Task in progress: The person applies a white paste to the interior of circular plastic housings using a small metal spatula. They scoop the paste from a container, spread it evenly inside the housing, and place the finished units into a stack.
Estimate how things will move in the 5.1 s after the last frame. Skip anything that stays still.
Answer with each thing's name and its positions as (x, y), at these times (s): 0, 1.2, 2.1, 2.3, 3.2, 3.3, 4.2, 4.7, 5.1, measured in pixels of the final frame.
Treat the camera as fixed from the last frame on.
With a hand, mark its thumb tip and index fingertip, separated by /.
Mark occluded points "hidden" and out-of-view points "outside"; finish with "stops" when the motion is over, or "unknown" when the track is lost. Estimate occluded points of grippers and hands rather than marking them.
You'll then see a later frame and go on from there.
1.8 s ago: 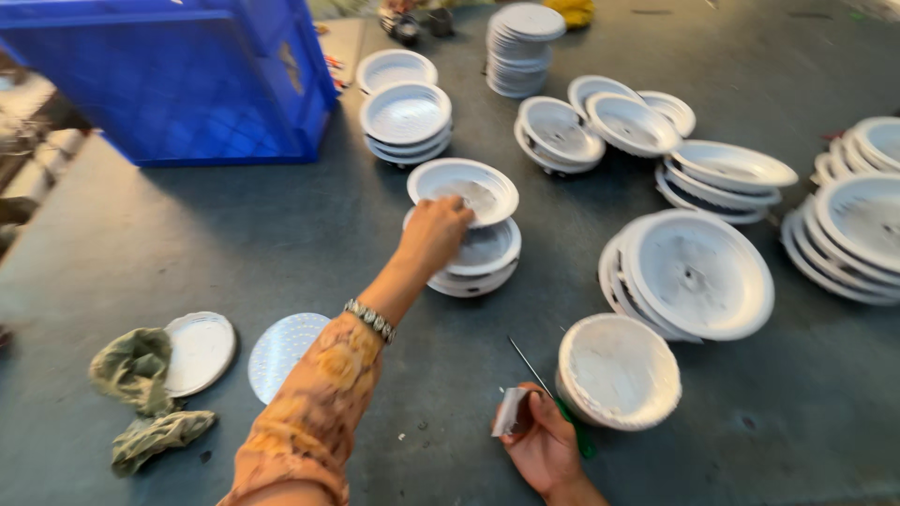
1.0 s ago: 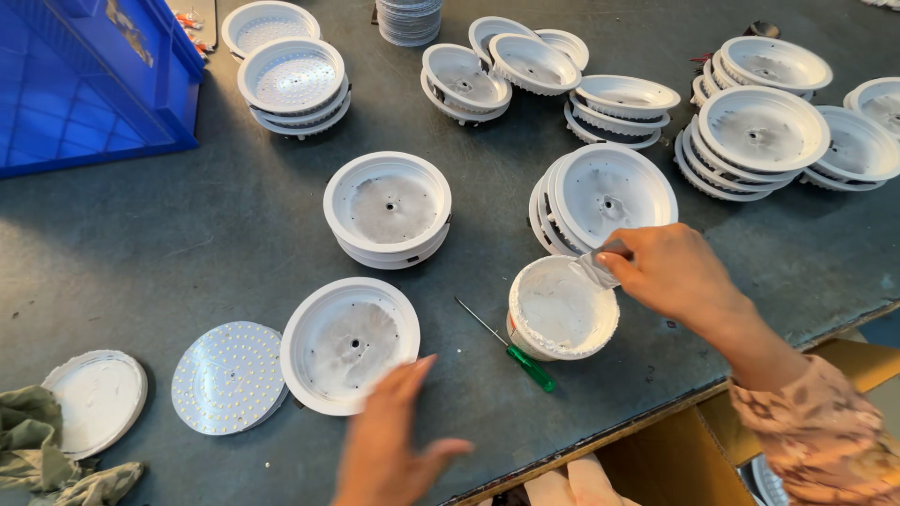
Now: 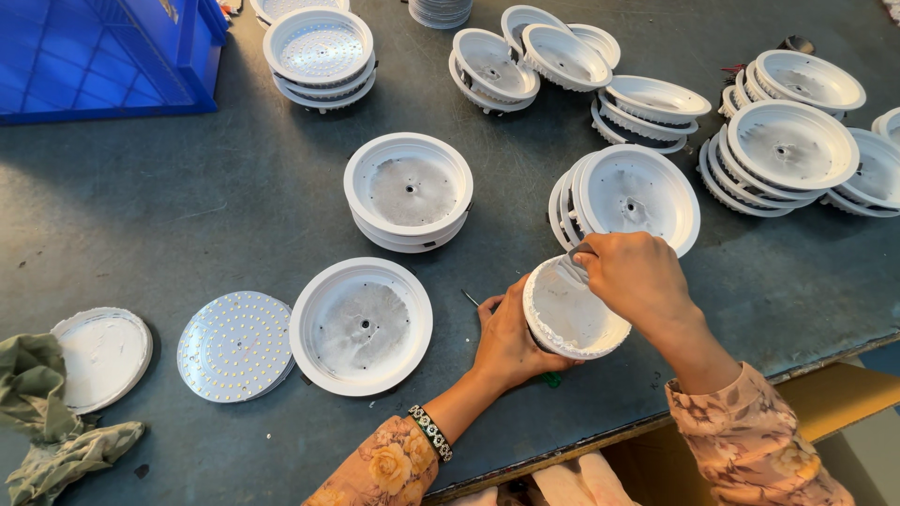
small metal spatula: (578, 261) (551, 279) (534, 281) (527, 285) (526, 274) (519, 279) (573, 276) (602, 295) (605, 257)
white tub of paste: (574, 311) (555, 327) (548, 325) (544, 329) (541, 321) (539, 319) (542, 312) stops
left hand: (579, 366)/(539, 273) (529, 390)/(526, 272) (538, 383)/(524, 283) (523, 380)/(527, 283) (552, 376)/(503, 288) (547, 373)/(503, 282) (540, 373)/(507, 278) stops
right hand: (582, 256)/(586, 253) (555, 279)/(554, 275) (540, 277)/(537, 272) (531, 285)/(525, 278) (531, 272)/(524, 268) (524, 278)/(517, 272) (619, 295)/(588, 280) (649, 316)/(618, 304) (653, 265)/(613, 255)

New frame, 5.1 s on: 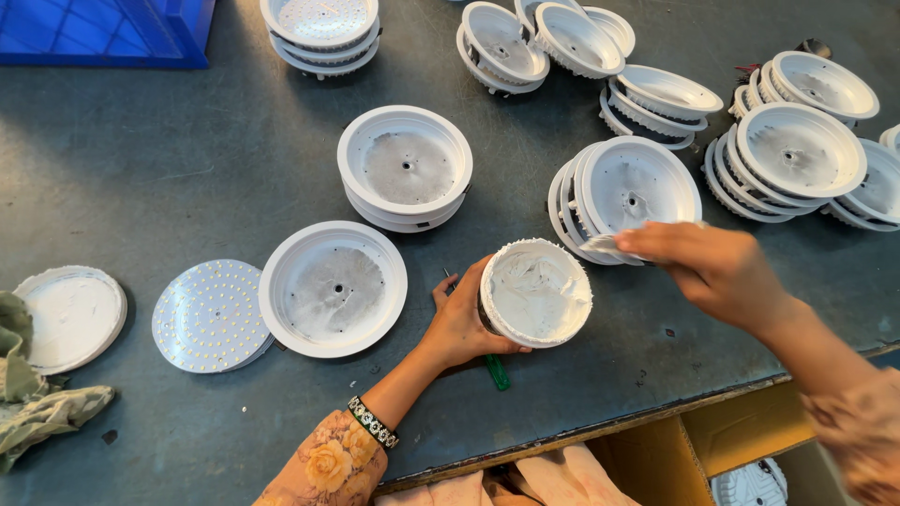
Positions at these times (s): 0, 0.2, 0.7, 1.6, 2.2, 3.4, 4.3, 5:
small metal spatula: (610, 246) (539, 241) (522, 242) (582, 261) (598, 261) (545, 294) (570, 254) (542, 255)
white tub of paste: (534, 295) (532, 298) (525, 312) (527, 306) (554, 309) stops
left hand: (526, 357)/(501, 260) (518, 357)/(501, 259) (496, 364)/(505, 263) (500, 360)/(503, 261) (567, 367)/(503, 281) (568, 364)/(507, 281) (566, 363)/(508, 285) (571, 350)/(509, 273)
right hand: (658, 258)/(620, 245) (585, 242)/(553, 233) (549, 233)/(524, 235) (630, 257)/(599, 246) (616, 269)/(618, 246) (570, 302)/(560, 287) (575, 247)/(585, 243) (544, 255)/(546, 245)

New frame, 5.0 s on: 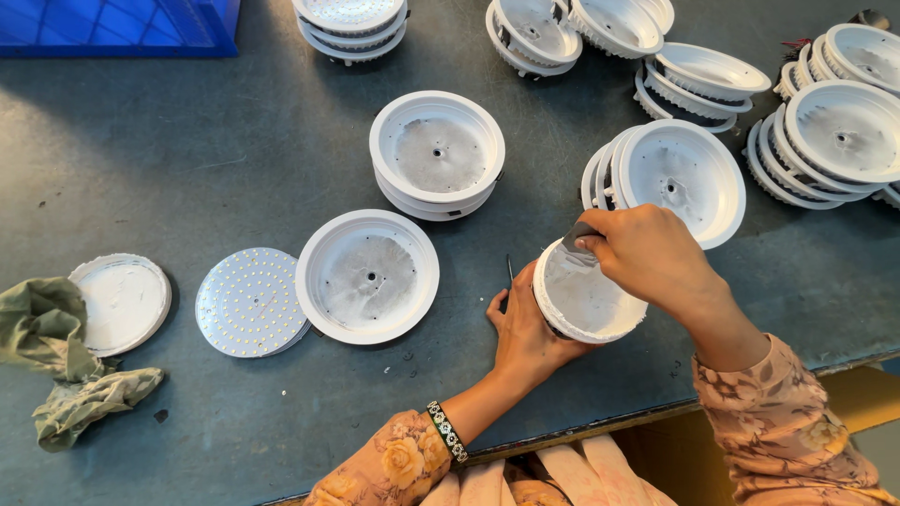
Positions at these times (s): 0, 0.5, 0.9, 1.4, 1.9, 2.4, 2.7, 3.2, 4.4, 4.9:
small metal spatula: (579, 242) (572, 287) (615, 278) (668, 266) (684, 286) (662, 287) (665, 280) (698, 271) (653, 265) (656, 242)
left hand: (605, 341)/(543, 259) (593, 345)/(543, 261) (581, 358)/(554, 261) (586, 356)/(557, 258) (587, 357)/(558, 257) (587, 356)/(558, 260) (587, 357)/(557, 257) (587, 355)/(558, 257) (599, 354)/(557, 263) (575, 375)/(547, 273)
right hand: (582, 241)/(583, 231) (581, 291)/(563, 282) (631, 313)/(600, 314) (701, 280)/(692, 258) (708, 302)/(713, 286) (677, 317)/(676, 300) (704, 315)/(673, 292) (760, 292)/(718, 272) (655, 262)/(649, 251) (683, 242)/(670, 235)

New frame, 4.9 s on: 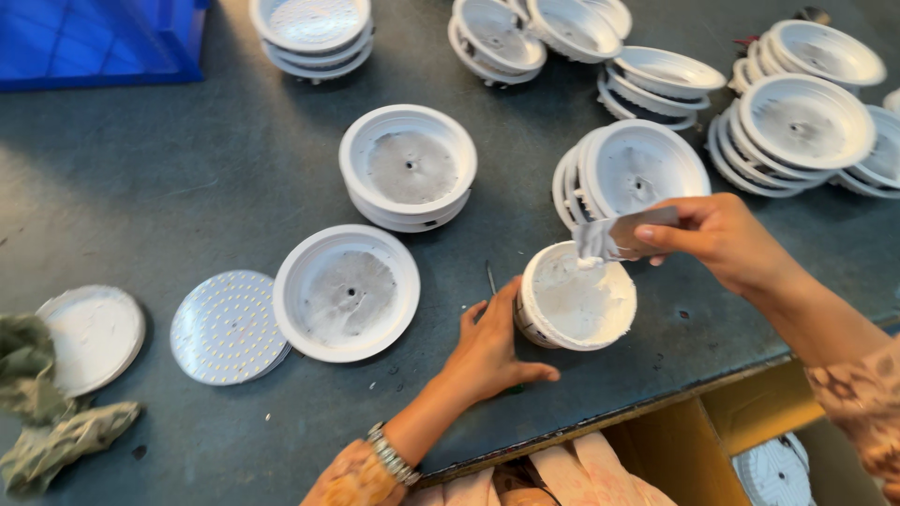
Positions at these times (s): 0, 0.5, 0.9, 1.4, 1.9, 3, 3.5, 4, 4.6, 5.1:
round white plastic housing: (347, 292) (358, 282) (394, 335) (402, 350) (391, 352) (392, 368) (395, 367) (395, 365) (395, 364) (412, 346)
small metal spatula: (622, 236) (549, 203) (365, 322) (360, 353) (377, 326) (359, 333) (410, 373) (351, 338) (418, 379) (422, 346)
left hand: (558, 374)/(521, 276) (301, 278)/(274, 260) (324, 339)/(326, 321) (316, 357)/(322, 335) (323, 357)/(323, 335) (317, 375)/(318, 347) (320, 376)/(319, 350) (320, 372)/(321, 347) (319, 372)/(320, 347) (350, 395)/(343, 375)
right hand: (647, 235)/(634, 228) (581, 199)/(569, 187) (398, 330)/(379, 314) (388, 378)/(362, 368) (413, 337)/(392, 323) (393, 339)/(367, 330) (448, 388)/(414, 381) (380, 333)/(355, 332) (455, 381)/(424, 379) (459, 356)/(430, 344)

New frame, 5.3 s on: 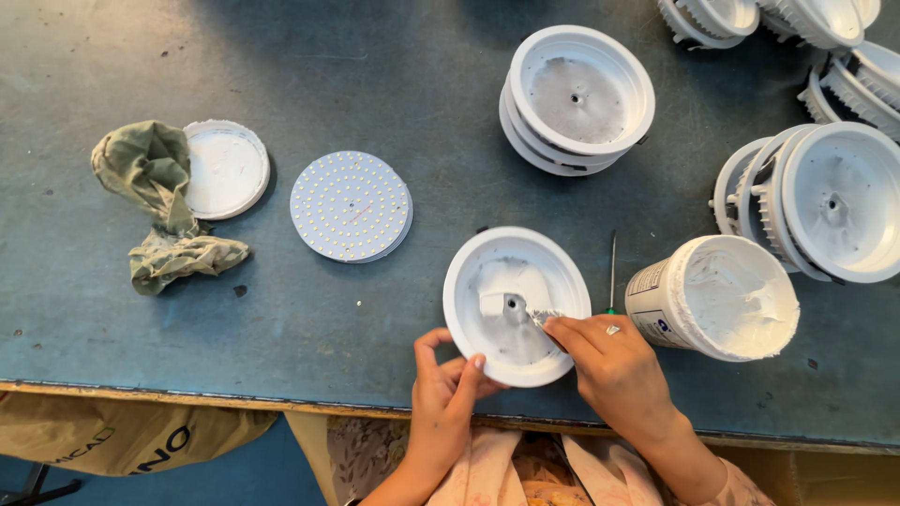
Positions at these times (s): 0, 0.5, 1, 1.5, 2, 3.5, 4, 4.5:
round white plastic housing: (516, 306) (515, 308) (501, 270) (500, 282) stops
small metal spatula: (544, 319) (537, 281) (536, 286) (497, 254) (536, 303) (498, 305) (503, 298) (474, 301)
left hand: (476, 353)/(464, 336) (504, 245)/(494, 240) (449, 227)/(442, 225) (443, 272)/(433, 256) stops
right hand: (577, 343)/(552, 317) (568, 293)/(545, 279) (565, 306)/(539, 291) (529, 265)/(504, 253) (566, 328)/(537, 314) (529, 323)/(504, 313) (535, 324)/(508, 309) (496, 325)/(479, 308)

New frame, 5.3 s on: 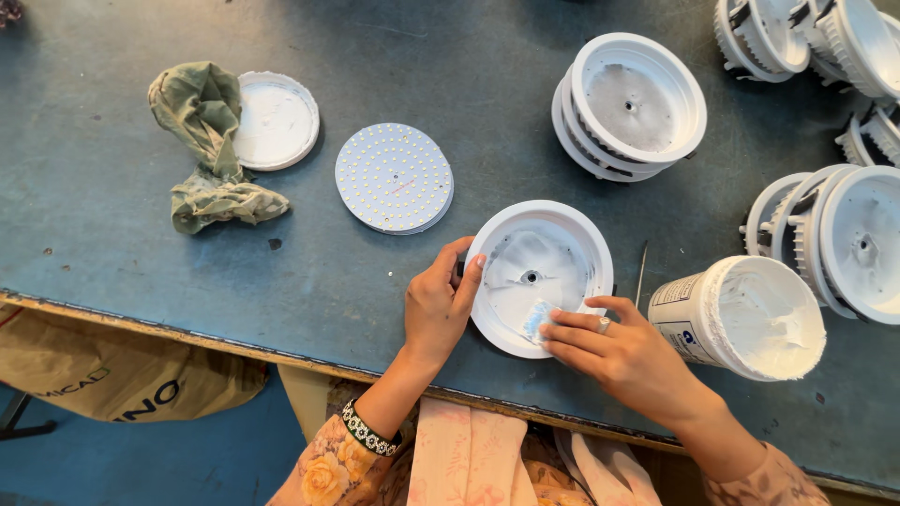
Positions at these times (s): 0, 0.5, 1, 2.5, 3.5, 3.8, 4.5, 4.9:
round white plastic housing: (537, 278) (543, 312) (535, 299) (529, 287) (526, 285) stops
small metal spatula: (547, 322) (598, 283) (558, 267) (568, 283) (505, 244) (512, 297) (547, 268) (524, 281)
left hand: (481, 258)/(474, 242) (488, 329)/(468, 326) (490, 260)/(489, 246) (468, 250)/(477, 237) (468, 248)/(477, 235) (466, 248)/(475, 235) stops
right hand: (569, 357)/(548, 343) (620, 305)/(616, 283) (583, 289)/(578, 265) (607, 307)/(588, 284) (534, 261)/(519, 244) (547, 302)/(529, 279) (564, 287)/(557, 270) (558, 299)/(539, 274)

